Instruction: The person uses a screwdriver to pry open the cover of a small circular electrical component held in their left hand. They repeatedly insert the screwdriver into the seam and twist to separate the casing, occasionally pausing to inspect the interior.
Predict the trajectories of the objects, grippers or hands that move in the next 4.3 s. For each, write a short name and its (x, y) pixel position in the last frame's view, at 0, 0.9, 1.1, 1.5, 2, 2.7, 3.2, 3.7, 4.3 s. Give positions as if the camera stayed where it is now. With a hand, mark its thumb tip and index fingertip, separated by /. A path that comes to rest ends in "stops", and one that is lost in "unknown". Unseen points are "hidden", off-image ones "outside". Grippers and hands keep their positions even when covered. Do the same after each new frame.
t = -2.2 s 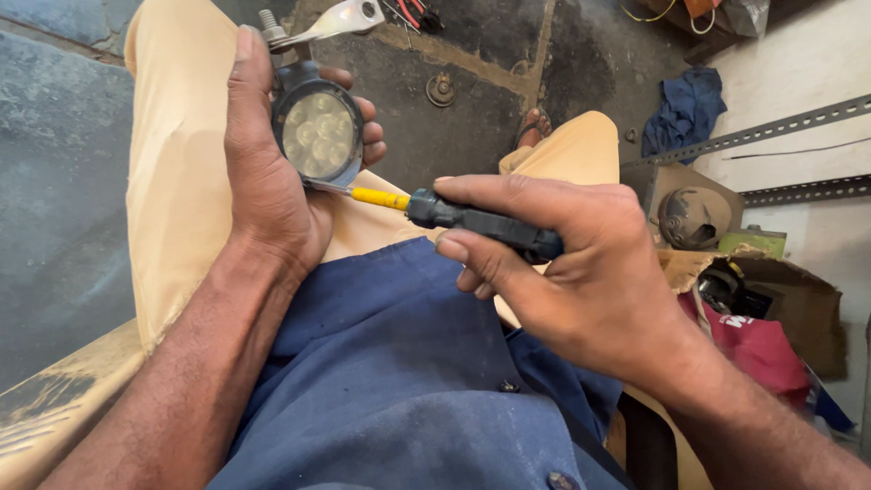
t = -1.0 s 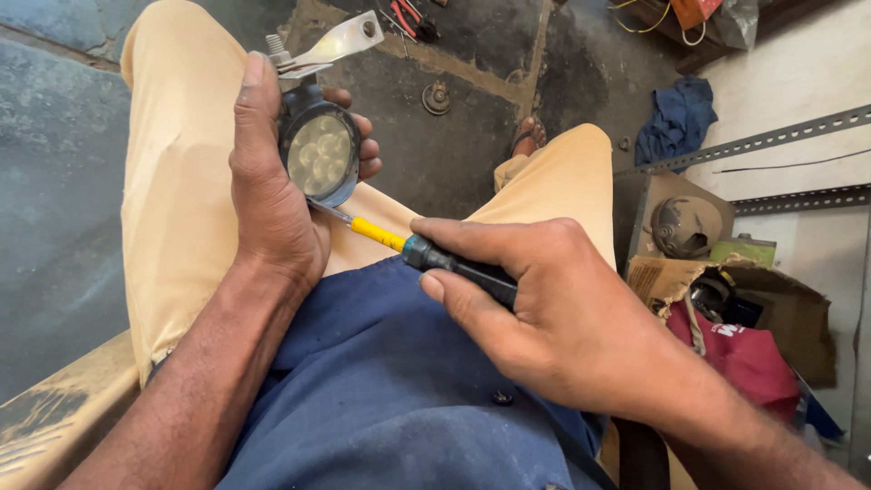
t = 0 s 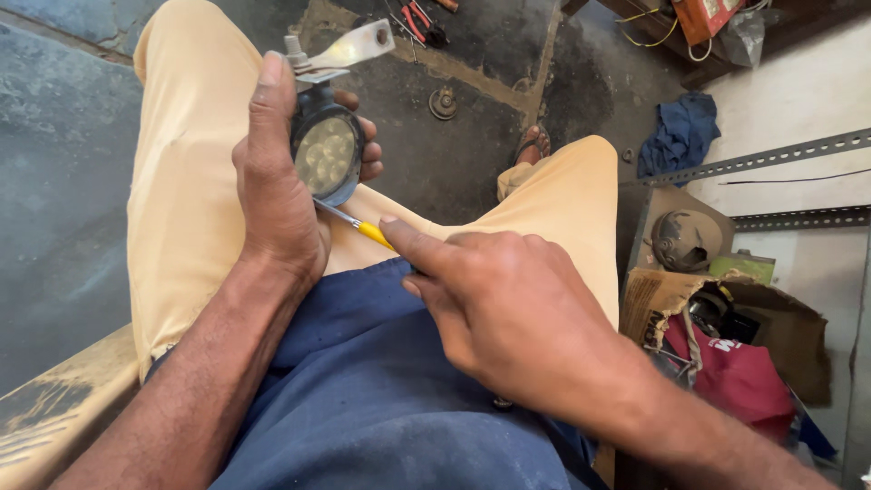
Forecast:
round LED lamp with metal bracket: (327, 154) (326, 154) (323, 154) (321, 157) (314, 150) (309, 146) (313, 147) stops
screwdriver with yellow shaft and dark handle: (384, 237) (429, 246) (385, 222) (397, 237) (419, 222) (407, 216) (410, 219) (408, 228) (382, 218)
left hand: (262, 56)/(342, 101) (257, 55)/(344, 102) (254, 61)/(338, 106) (255, 62)/(338, 108) (228, 52)/(327, 97) (214, 46)/(323, 91) (217, 49)/(327, 94) (227, 53)/(334, 94) (224, 50)/(334, 95)
right hand: (416, 284)/(390, 225) (420, 266)/(395, 215) (414, 255)/(378, 205) (425, 265)/(382, 201) (427, 244)/(441, 192) (424, 256)/(415, 199) (421, 241)/(442, 187) (429, 263)/(445, 212) (403, 273)/(385, 201)

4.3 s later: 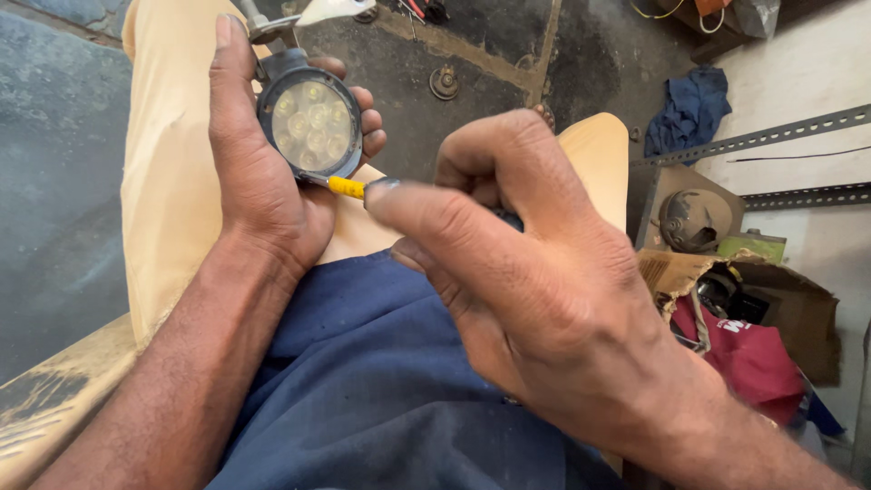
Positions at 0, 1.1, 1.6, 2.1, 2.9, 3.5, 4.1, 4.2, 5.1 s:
round LED lamp with metal bracket: (312, 125) (319, 118) (333, 123) (329, 120) (339, 126) (341, 127) (340, 124) (341, 126) (347, 120)
screwdriver with yellow shaft and dark handle: (374, 192) (434, 183) (438, 180) (442, 189) (449, 185) (455, 186) (457, 183) (456, 185) (481, 177)
left hand: (205, 14)/(328, 68) (174, 18)/(332, 59) (200, 20)/(350, 69) (198, 16)/(348, 65) (219, 17)/(360, 72) (214, 14)/(357, 73) (216, 16)/(360, 72) (216, 13)/(361, 72) (319, 65)/(359, 66)
right hand: (397, 253)/(376, 173) (461, 208)/(472, 162) (447, 211)/(465, 151) (450, 216)/(464, 124) (468, 212)/(496, 142) (450, 215)/(482, 129) (444, 217)/(481, 102) (463, 212)/(493, 105) (475, 204)/(505, 94)

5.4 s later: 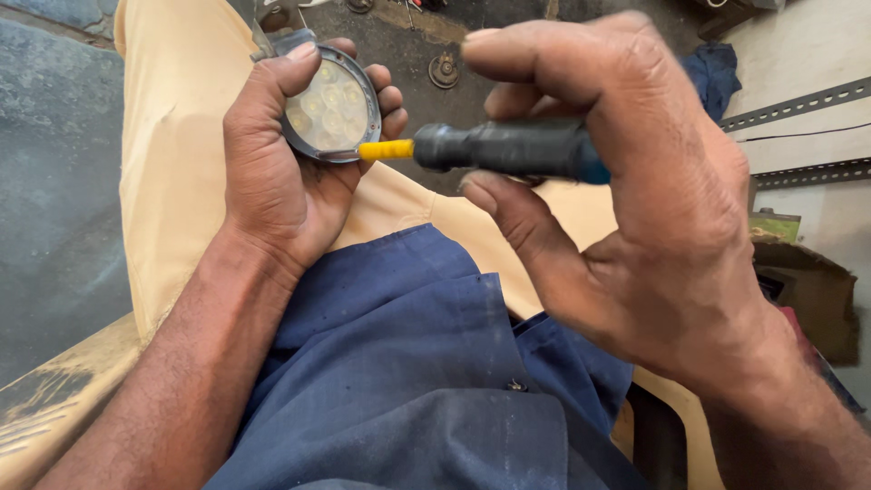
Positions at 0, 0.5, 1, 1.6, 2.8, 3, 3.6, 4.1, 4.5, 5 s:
round LED lamp with metal bracket: (329, 106) (345, 108) (419, 131) (412, 117) (419, 138) (418, 139) (415, 139) (416, 135) (411, 135) (330, 94)
screwdriver with yellow shaft and dark handle: (463, 147) (691, 123) (500, 182) (495, 189) (483, 191) (484, 195) (473, 206) (473, 210) (476, 210) (558, 108)
left hand: (298, 57)/(342, 44) (223, 19)/(360, 53) (313, 42)/(450, 69) (278, 20)/(438, 63) (328, 33)/(457, 91) (328, 32)/(453, 86) (328, 35)/(456, 93) (321, 31)/(446, 84) (310, 41)/(444, 82) outside/(339, 31)
right hand: (467, 181)/(489, 61) (486, 150)/(552, 52) (401, 211)/(448, 65) (397, 192)/(426, 117) (414, 219)/(431, 193) (414, 218)/(430, 187) (411, 221)/(424, 188) (408, 214)/(426, 187) (418, 220)/(419, 184) (499, 137)/(524, 68)

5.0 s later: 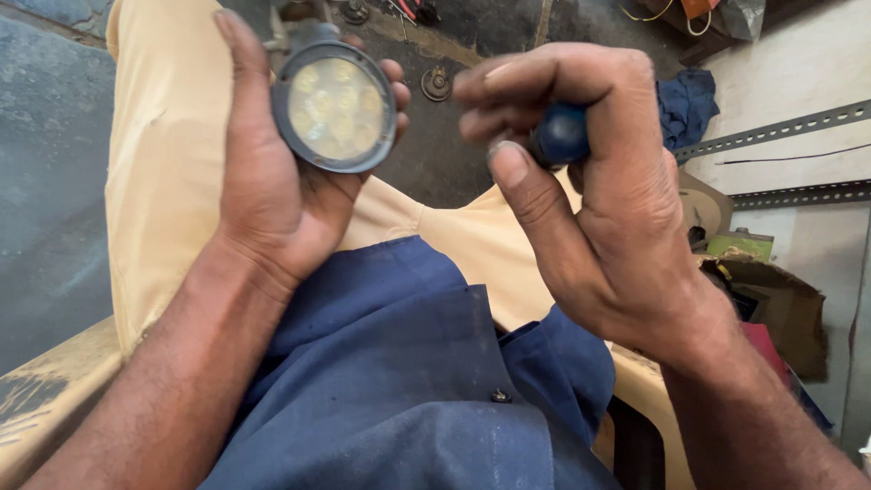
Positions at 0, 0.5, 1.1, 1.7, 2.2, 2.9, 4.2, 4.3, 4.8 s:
round LED lamp with metal bracket: (335, 106) (317, 98) (328, 105) (317, 110) (318, 107) (331, 113) (344, 89) (361, 83) (391, 79)
screwdriver with yellow shaft and dark handle: (559, 135) (528, 146) (484, 155) (453, 166) (436, 166) (472, 165) (639, 165) (547, 169) (506, 178)
left hand: (202, 0)/(346, 46) (179, 2)/(319, 26) (185, 5)/(324, 38) (174, 12)/(310, 45) (180, 12)/(310, 42) (204, 14)/(332, 45) (214, 26)/(354, 23) (231, 28)/(375, 17) (273, 13)/(393, 36)
right hand: (501, 158)/(529, 96) (564, 152)/(639, 109) (525, 172)/(595, 141) (483, 199)/(478, 145) (475, 207)/(463, 160) (493, 187)/(533, 74) (565, 172)/(570, 126) (517, 171)/(510, 139) (424, 170)/(456, 137)

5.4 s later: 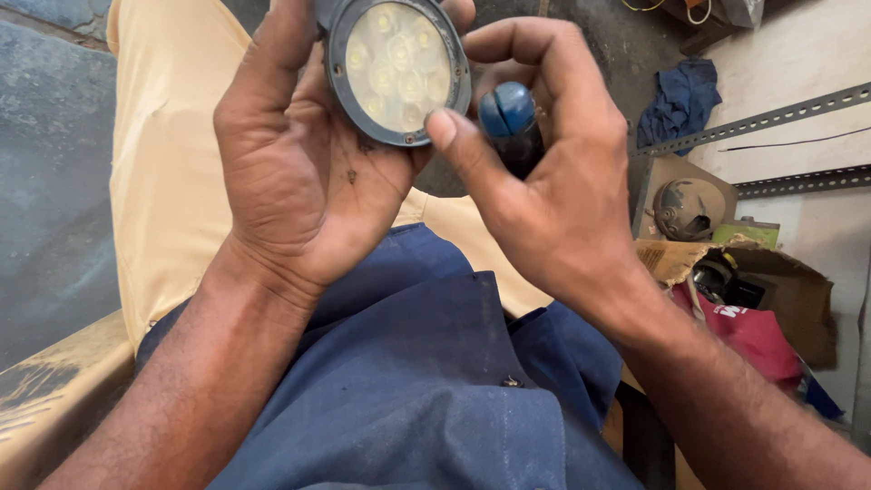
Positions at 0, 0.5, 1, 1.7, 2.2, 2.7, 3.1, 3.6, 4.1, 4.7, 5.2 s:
round LED lamp with metal bracket: (399, 67) (402, 82) (395, 107) (392, 114) (330, 98) (344, 112) (342, 115) (327, 124) (320, 123) (327, 126) (323, 132)
screwdriver with yellow shaft and dark handle: (509, 118) (476, 162) (427, 183) (444, 192) (622, 52) (553, 102) (501, 121) (478, 145) (467, 159) (469, 187) (455, 179)
left hand: (274, 19)/(397, 33) (284, 4)/(399, 38) (296, 28)/(408, 40) (288, 33)/(404, 53) outside/(356, 51) (295, 9)/(369, 56) (299, 19)/(362, 60) (292, 36)/(341, 65) (284, 35)/(334, 65) (311, 45)/(349, 75) (306, 53)/(344, 81)
right hand: (431, 115)/(474, 55) (401, 179)/(417, 145) (424, 188)/(414, 154) (400, 200)/(428, 152) (630, 83)/(640, 41) (587, 105)/(639, 56) (534, 88)/(584, 69) (492, 147)/(503, 132) (480, 201)/(472, 151) (471, 214)/(469, 170) (484, 215)/(459, 159)

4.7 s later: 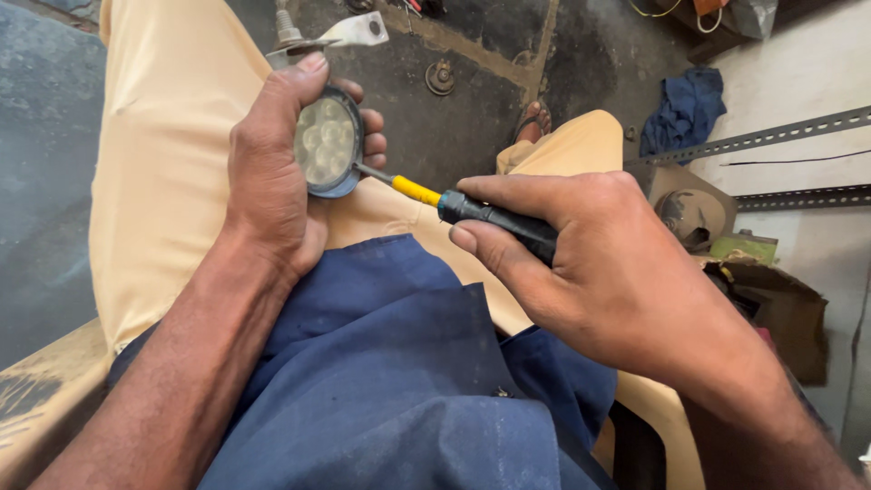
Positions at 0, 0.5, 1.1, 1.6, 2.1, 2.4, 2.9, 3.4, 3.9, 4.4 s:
round LED lamp with metal bracket: (325, 140) (321, 145) (330, 149) (327, 153) (324, 153) (336, 157) (334, 166) (330, 162) (316, 147) (291, 89)
screwdriver with yellow shaft and dark handle: (463, 208) (450, 201) (435, 207) (417, 196) (396, 191) (429, 215) (425, 215) (431, 212) (443, 202) (520, 115)
left hand: (310, 62)/(349, 90) (306, 69)/(344, 95) (324, 75)/(356, 100) (317, 84)/(350, 106) (318, 80)/(350, 108) (341, 89)/(364, 114) (344, 100)/(364, 128) (335, 94)/(359, 122) (305, 71)/(339, 100) (200, 35)/(330, 38)
right hand: (464, 237)/(464, 191) (477, 237)/(454, 181) (461, 240)/(430, 187) (453, 229)/(411, 186) (469, 242)/(427, 184) (448, 228)/(405, 198) (435, 222)/(400, 201) (412, 223)/(380, 183) (444, 242)/(396, 174) (480, 133)/(496, 135)

